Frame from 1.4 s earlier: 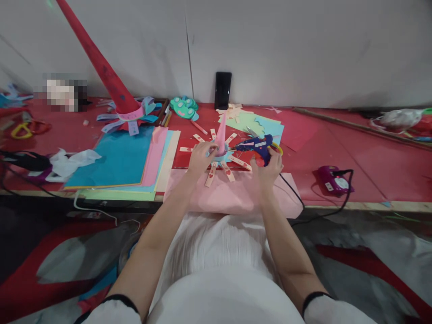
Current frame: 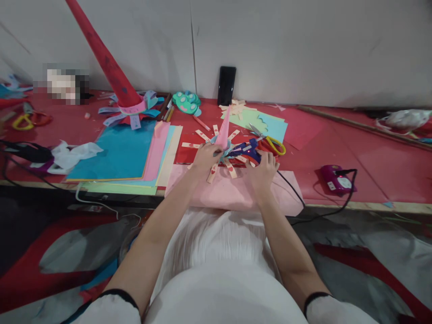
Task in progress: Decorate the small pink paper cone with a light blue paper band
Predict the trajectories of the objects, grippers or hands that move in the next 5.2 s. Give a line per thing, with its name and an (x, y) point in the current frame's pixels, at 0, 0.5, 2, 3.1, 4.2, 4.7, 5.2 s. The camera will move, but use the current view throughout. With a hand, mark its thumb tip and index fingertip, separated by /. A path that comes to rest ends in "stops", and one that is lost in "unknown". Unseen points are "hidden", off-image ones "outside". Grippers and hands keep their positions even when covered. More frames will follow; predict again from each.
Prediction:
blue hot glue gun: (248, 149) (246, 149) (247, 149) (249, 150) (259, 147) (264, 145) (264, 145)
right hand: (250, 160)/(255, 152) (249, 160)/(254, 152) (251, 159)/(255, 152) (252, 160)/(257, 152) (258, 158)/(265, 150) (260, 155)/(271, 150) (260, 156)/(270, 150)

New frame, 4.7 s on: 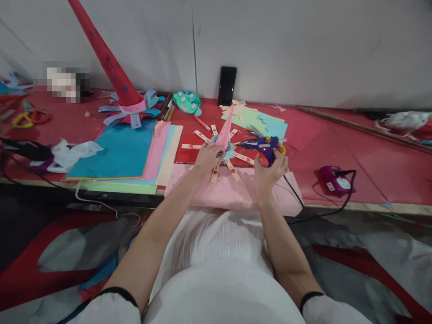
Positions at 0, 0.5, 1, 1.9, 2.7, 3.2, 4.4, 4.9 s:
blue hot glue gun: (264, 146) (264, 146) (263, 146) (251, 149) stops
right hand: (260, 155)/(271, 150) (260, 156)/(270, 150) (259, 157)/(269, 150) (253, 161)/(259, 153) stops

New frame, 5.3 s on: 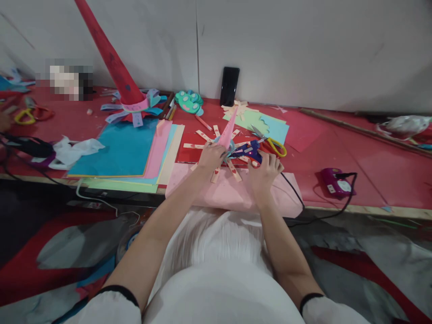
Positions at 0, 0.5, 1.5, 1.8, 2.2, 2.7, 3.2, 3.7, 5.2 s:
small pink paper cone with light blue base and peach strips: (225, 144) (225, 144) (225, 144) (225, 144) (225, 144) (225, 144) (223, 142) (219, 127) (222, 141)
blue hot glue gun: (249, 150) (249, 150) (249, 150) (249, 150) (249, 150) (270, 148) (276, 148) (275, 148) (268, 148)
left hand: (227, 152)/(225, 156) (227, 154)/(224, 156) (227, 154)/(224, 157) (226, 153)/(224, 157) (226, 154)/(224, 157) (223, 146)/(222, 149) (229, 113)/(227, 114) (226, 91)/(221, 96) (230, 112)/(229, 115)
right hand: (253, 161)/(257, 153) (253, 161)/(257, 152) (253, 160)/(258, 152) (253, 161)/(257, 152) (253, 161)/(258, 152) (266, 156)/(276, 151) (269, 156)/(281, 152) (269, 156)/(281, 152) (264, 157)/(274, 151)

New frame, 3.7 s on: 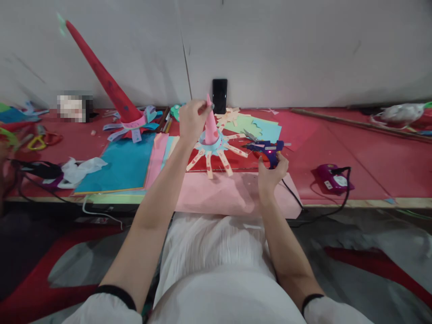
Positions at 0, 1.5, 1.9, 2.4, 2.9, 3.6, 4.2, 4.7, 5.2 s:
small pink paper cone with light blue base and peach strips: (211, 136) (216, 149) stops
blue hot glue gun: (269, 150) (262, 151) (262, 151) (252, 152) (244, 154) (240, 155) stops
left hand: (213, 103)/(210, 107) (220, 121)/(220, 124) (218, 125)/(218, 121) (213, 150)/(214, 153) (216, 156)/(217, 160) stops
right hand: (264, 158)/(274, 153) (258, 160)/(268, 153) (259, 160)/(268, 153) (251, 161)/(258, 153) (246, 162)/(252, 154) (244, 164)/(248, 154) stops

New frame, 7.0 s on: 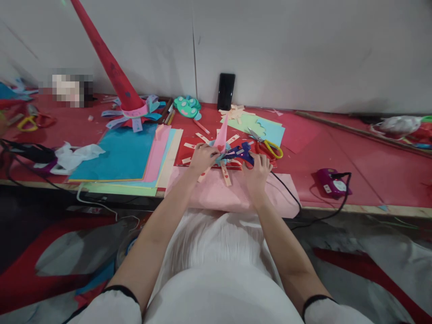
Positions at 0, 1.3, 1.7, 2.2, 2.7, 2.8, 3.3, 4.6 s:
blue hot glue gun: (242, 153) (251, 152) stops
right hand: (247, 163)/(249, 154) (253, 162)/(258, 154) stops

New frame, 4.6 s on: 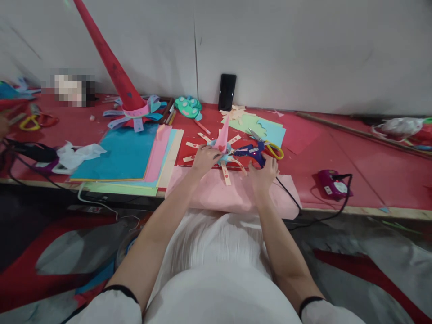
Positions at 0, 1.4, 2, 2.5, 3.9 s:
blue hot glue gun: (254, 153) (265, 148) (271, 145) (272, 148) (274, 149)
left hand: (221, 155)/(221, 157) (221, 155)/(221, 157) (221, 155)/(221, 157) (221, 155)/(221, 158) (210, 143)/(213, 142)
right hand: (253, 162)/(260, 155) (271, 151)/(273, 149) (277, 148)/(278, 149) (281, 149)/(280, 146) (242, 152)/(239, 152)

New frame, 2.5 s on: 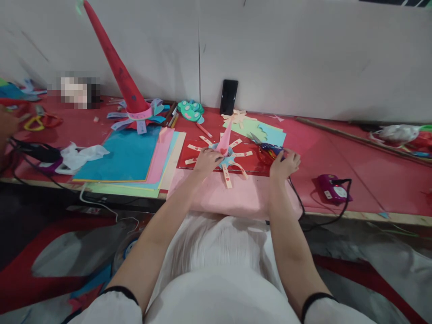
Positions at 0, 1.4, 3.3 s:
left hand: (222, 158)/(223, 160) (212, 146)/(214, 145) unknown
right hand: (281, 152)/(281, 149) (244, 155)/(240, 155) (251, 152)/(249, 151)

